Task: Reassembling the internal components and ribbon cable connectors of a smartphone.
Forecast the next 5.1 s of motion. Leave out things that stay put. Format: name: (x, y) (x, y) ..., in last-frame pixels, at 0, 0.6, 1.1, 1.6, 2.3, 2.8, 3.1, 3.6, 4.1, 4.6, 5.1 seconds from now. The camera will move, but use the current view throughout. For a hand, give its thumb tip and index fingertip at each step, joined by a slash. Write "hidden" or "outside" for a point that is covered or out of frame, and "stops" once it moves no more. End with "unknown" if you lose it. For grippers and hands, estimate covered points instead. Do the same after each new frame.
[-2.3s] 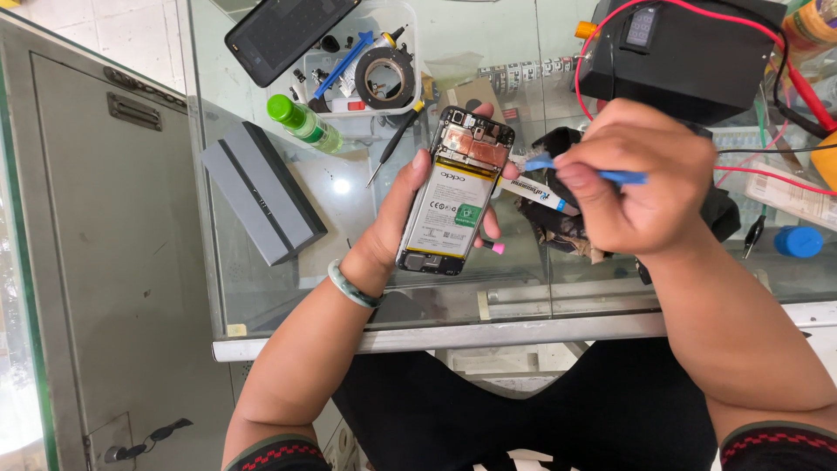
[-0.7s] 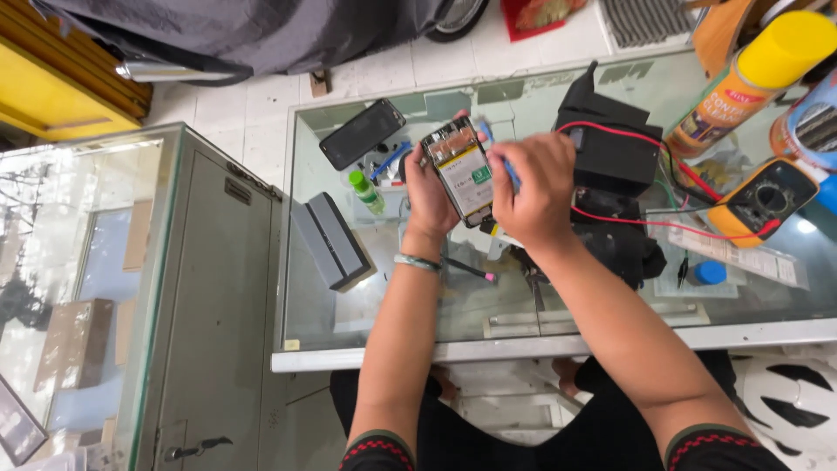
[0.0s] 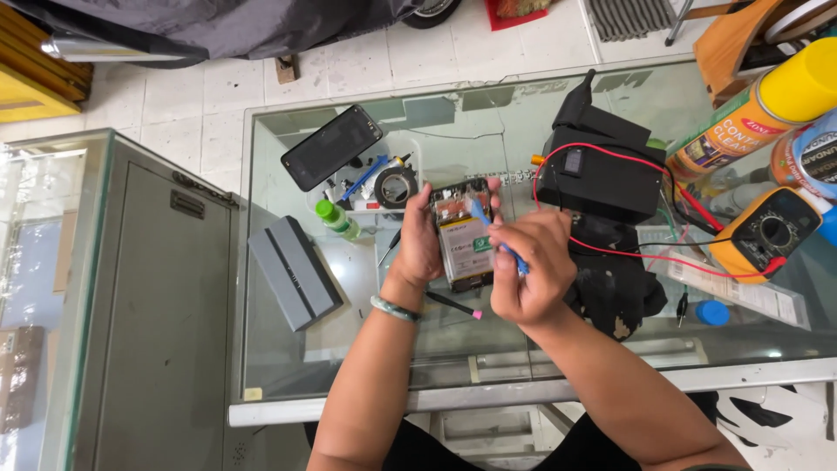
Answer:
small blue brush: (498, 235) (467, 240) (467, 241) (498, 220) (495, 223) (454, 257) (466, 248) (495, 230) (477, 235) (464, 255) (467, 255)
left hand: (424, 181)/(494, 187) (414, 186)/(502, 187) (426, 178)/(487, 177) (415, 178)/(497, 179) (412, 182)/(495, 183) (411, 179)/(494, 176) (418, 181)/(494, 179) (417, 180)/(495, 180) (418, 181)/(497, 179) (402, 177)/(494, 180) (402, 174)/(489, 180)
right hand: (500, 254)/(489, 230) (466, 255)/(458, 239) (472, 251)/(461, 241) (503, 232)/(491, 224) (499, 237)/(488, 224) (464, 267)/(452, 254) (472, 260)/(462, 248) (500, 240)/(493, 229) (484, 244)/(471, 231) (467, 262)/(456, 251) (468, 266)/(457, 254)

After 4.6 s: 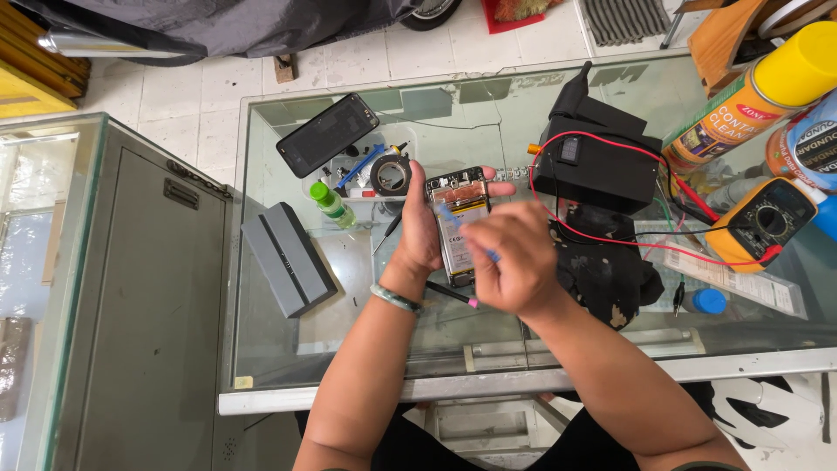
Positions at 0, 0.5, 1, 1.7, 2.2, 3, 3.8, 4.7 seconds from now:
opened smartphone with exposed battery: (462, 226) (460, 223) (465, 228) (464, 226) (463, 225) (464, 225) (457, 223) (435, 207)
small blue brush: (468, 233) (474, 233) (521, 200) (477, 208) (464, 235) (478, 219) (471, 216) (515, 157)
left hand: (408, 163)/(498, 171) (408, 162)/(494, 171) (416, 172)/(504, 183) (421, 163)/(500, 171) (421, 164)/(500, 169) (420, 165)/(498, 168) (417, 157)/(496, 168) (378, 150)/(459, 142)
right hand: (471, 239)/(461, 229) (473, 242)/(462, 232) (525, 203)/(514, 195) (480, 223)/(466, 204) (469, 245)/(453, 230) (481, 216)/(470, 214) (476, 219)/(466, 208) (530, 161)/(521, 175)

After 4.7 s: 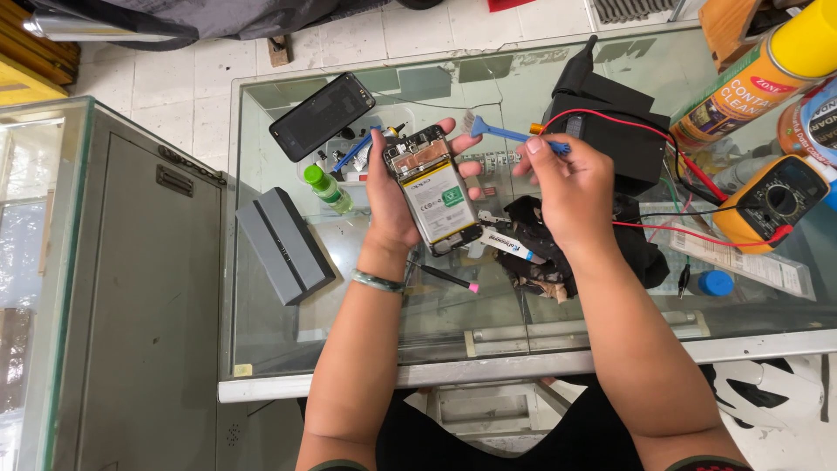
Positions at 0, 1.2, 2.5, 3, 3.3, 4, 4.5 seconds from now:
opened smartphone with exposed battery: (433, 190) (445, 196) (455, 205) stops
small blue brush: (515, 135) (493, 141) stops
dark camouflage cloth: (569, 249) (576, 235) stops
left hand: (373, 131)/(457, 122) (385, 133)/(470, 131) (409, 140)/(495, 136) (410, 140)/(497, 139) (410, 141)/(499, 142) (408, 145)/(501, 141) (418, 141)/(501, 146)
right hand: (531, 139)/(521, 154) (603, 170)/(591, 161) (489, 195)/(469, 154) (494, 192)/(462, 163) (488, 194)/(460, 165) (478, 202)/(448, 170) (477, 208)/(442, 197)

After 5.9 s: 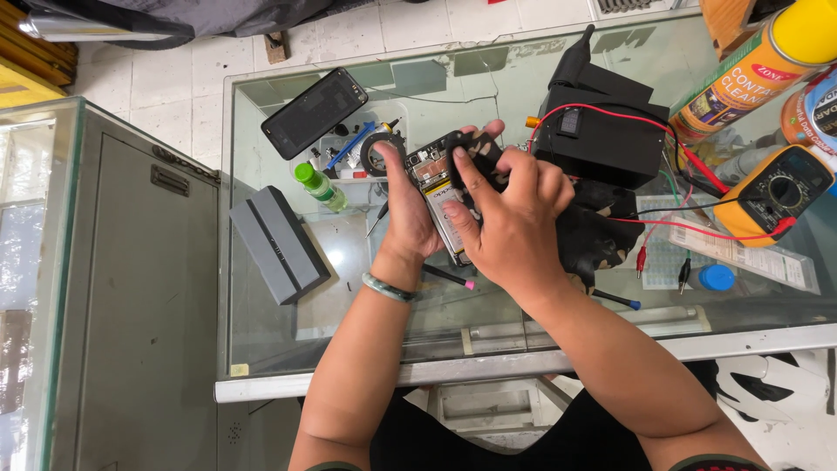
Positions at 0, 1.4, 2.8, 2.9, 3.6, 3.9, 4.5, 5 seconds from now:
opened smartphone with exposed battery: (445, 199) (447, 200) (453, 205) (453, 200) (458, 209) (456, 203) (455, 202) (383, 179)
dark camouflage cloth: (575, 229) (573, 229) (572, 232) (575, 231) (566, 230) (578, 227) (566, 230) (540, 250)
left hand: (380, 138)/(481, 123) (385, 140)/(476, 129) (377, 125)/(472, 134) (379, 122)/(474, 128) (403, 139)/(495, 137) (394, 134)/(482, 125) (399, 134)/(488, 137) (300, 134)/(370, 101)
right hand: (448, 204)/(455, 153) (434, 215)/(443, 149) (476, 179)/(467, 143) (491, 172)/(472, 152) (474, 184)/(451, 180) (497, 172)/(477, 158) (462, 199)/(435, 195) (534, 198)/(530, 195)

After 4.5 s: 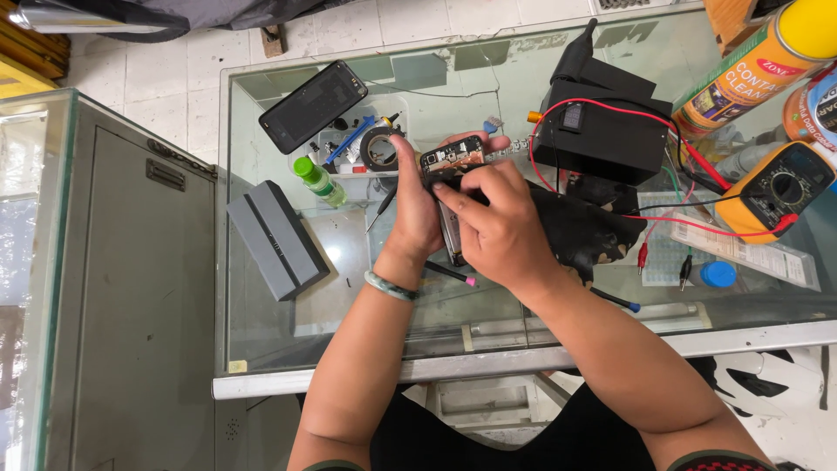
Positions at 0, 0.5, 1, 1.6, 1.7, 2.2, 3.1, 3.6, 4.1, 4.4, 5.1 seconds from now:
opened smartphone with exposed battery: (455, 198) (383, 175) (416, 184) (418, 185) (418, 186) (421, 187) (440, 203) (446, 200) (451, 204) (457, 207) (470, 230)
dark camouflage cloth: (569, 225) (541, 247) (552, 252) stops
small black phone cover bracket: hidden hidden hidden (483, 208) (486, 210) (493, 189) (491, 203) (482, 174) (482, 204) (482, 173) (489, 152)
white glue tube: hidden (471, 211) (476, 211) (476, 171) (483, 172) stops
left hand: (399, 128)/(488, 132) (297, 128)/(369, 95) (338, 126)/(425, 106) (342, 127)/(433, 109) (344, 126)/(436, 109) (347, 123)/(441, 109) (400, 132)/(452, 146) (407, 130)/(462, 130) (415, 134)/(469, 135) (421, 141)/(467, 139) (452, 164)/(439, 203)
right hand: (463, 194)/(436, 190) (534, 194)/(530, 191) (483, 217)/(482, 202) (483, 218)/(484, 201) (483, 223)/(486, 212) (489, 198)/(495, 185) (506, 208)/(502, 200) (491, 195)/(492, 158) (505, 225)/(497, 189) (504, 169)/(506, 157) (509, 147)/(519, 140)

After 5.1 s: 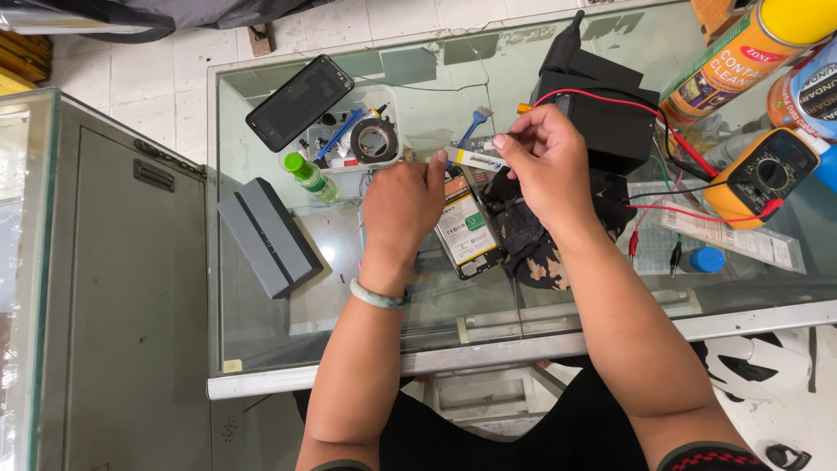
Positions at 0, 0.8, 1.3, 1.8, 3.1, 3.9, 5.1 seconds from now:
dark camouflage cloth: (547, 235) (547, 235) (568, 219) (552, 217) (513, 211) (517, 204) (503, 210)
small black phone cover bracket: (480, 145) (440, 126) (449, 119) (451, 120) (480, 142) (486, 131) (479, 126)
left hand: (443, 158)/(431, 197) (421, 131)/(418, 118) (429, 135)/(429, 117) (432, 138)/(431, 119) (463, 152)/(470, 123) (464, 147)/(462, 126) (456, 143)/(452, 127)
right hand: (500, 140)/(509, 132) (490, 139)/(477, 127) (489, 164)/(467, 126) (513, 159)/(518, 150) (486, 148)/(504, 108) (512, 132)/(523, 99) (499, 140)/(497, 124)

